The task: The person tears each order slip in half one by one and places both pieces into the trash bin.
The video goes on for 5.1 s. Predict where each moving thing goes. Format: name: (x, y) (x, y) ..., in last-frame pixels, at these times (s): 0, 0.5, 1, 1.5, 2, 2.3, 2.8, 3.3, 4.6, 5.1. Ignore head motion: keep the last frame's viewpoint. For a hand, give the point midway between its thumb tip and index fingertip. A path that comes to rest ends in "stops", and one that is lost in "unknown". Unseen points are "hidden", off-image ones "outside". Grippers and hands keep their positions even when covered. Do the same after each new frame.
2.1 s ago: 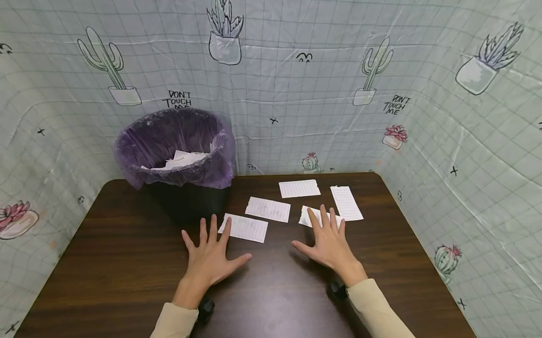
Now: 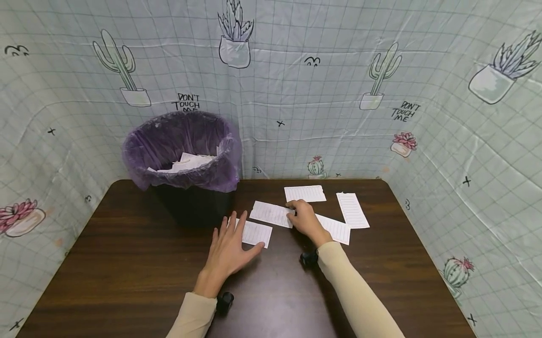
white lined order slip: (272, 214) (274, 217) (272, 211) (272, 212) (274, 219) (272, 225) (272, 236) (274, 242) (278, 245) (275, 251)
left hand: (257, 225) (262, 223) (262, 223) (263, 220) (266, 215) (268, 211) (269, 218) (270, 232) (276, 234) (274, 236)
right hand: (289, 209) (291, 211) (288, 213) (288, 208) (289, 212) (287, 217) (284, 226) (285, 231) (281, 234) (279, 237)

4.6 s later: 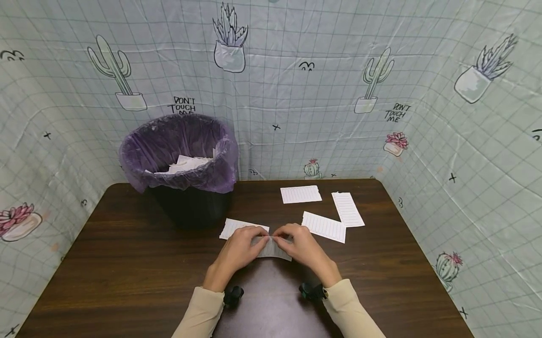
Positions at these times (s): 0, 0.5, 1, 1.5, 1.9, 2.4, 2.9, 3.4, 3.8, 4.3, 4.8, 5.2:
left hand: (271, 237) (268, 238) (263, 237) (261, 239) (258, 238) (256, 238) (255, 238) (254, 236) (253, 235) (250, 233) (248, 232) (246, 231)
right hand: (275, 237) (273, 240) (272, 241) (275, 239) (275, 240) (278, 239) (278, 239) (280, 238) (282, 237) (284, 236) stops

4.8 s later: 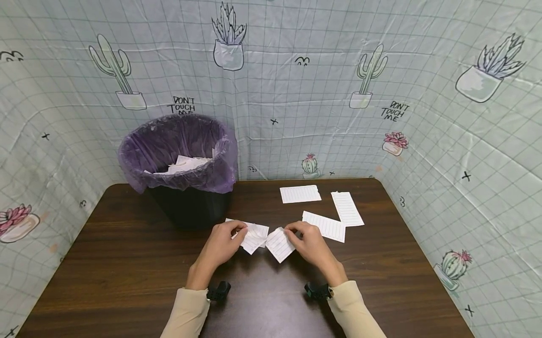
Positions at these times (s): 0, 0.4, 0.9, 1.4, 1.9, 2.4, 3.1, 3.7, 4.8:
white lined order slip: (279, 245) (280, 244) (280, 242) (283, 241) (283, 238) (283, 237) (276, 227) (267, 218) (254, 201)
white lined half slip: (252, 242) (250, 241) (248, 239) (245, 238) (244, 237) (243, 234) (239, 225) (230, 215) (215, 198)
left hand: (250, 228) (248, 228) (244, 227) (242, 227) (240, 226) (239, 224) (235, 215) (225, 205) (208, 191)
right hand: (287, 230) (288, 229) (288, 229) (290, 227) (290, 225) (289, 224) (283, 214) (274, 206) (260, 189)

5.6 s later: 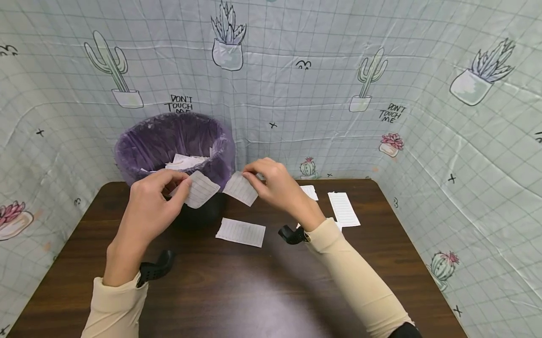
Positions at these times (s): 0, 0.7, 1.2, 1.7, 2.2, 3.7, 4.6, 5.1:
white lined order slip: (240, 189) (229, 176) (224, 171) (217, 160) (211, 146) (196, 139) (197, 139) (192, 159)
white lined half slip: (201, 190) (189, 176) (178, 170) (168, 158) (166, 150) (160, 145) (156, 144) (169, 160)
left hand: (192, 182) (180, 168) (171, 160) (161, 147) (161, 140) (157, 134) (153, 132) (150, 130)
right hand: (246, 175) (232, 162) (227, 157) (220, 145) (215, 133) (196, 127) (198, 125) (200, 120)

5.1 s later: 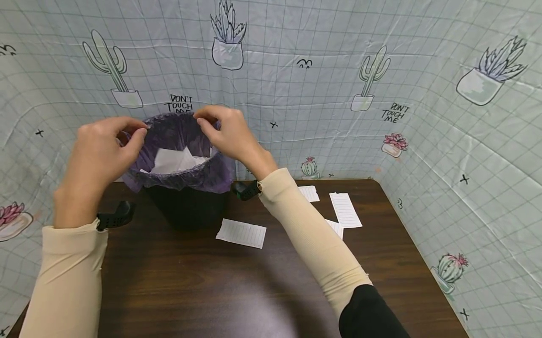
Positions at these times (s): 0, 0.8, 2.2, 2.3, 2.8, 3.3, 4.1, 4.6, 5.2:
white lined order slip: (241, 234) (241, 234) (241, 234) (241, 234) (241, 234) (241, 233) (243, 237) (247, 244) (253, 251)
left hand: (149, 130) (181, 153) (238, 229) (236, 230) (230, 233) unknown
right hand: (200, 120) (212, 140) (260, 217) (260, 219) (258, 220) (256, 224) (256, 233) (258, 240) (261, 245)

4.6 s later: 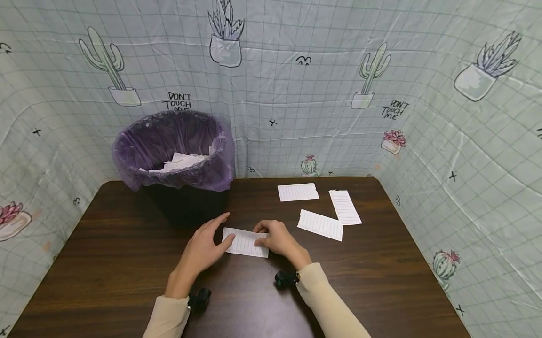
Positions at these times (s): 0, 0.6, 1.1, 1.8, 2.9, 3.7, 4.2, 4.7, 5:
white lined order slip: (246, 242) (252, 249) (255, 252) (257, 257) (253, 260) (256, 255) (256, 254) (256, 250) (256, 248)
left hand: (235, 223) (251, 235) (253, 239) (257, 242) (253, 245) (245, 240) stops
right hand: (257, 238) (261, 242) (261, 244) (260, 242) (259, 245) (269, 239) stops

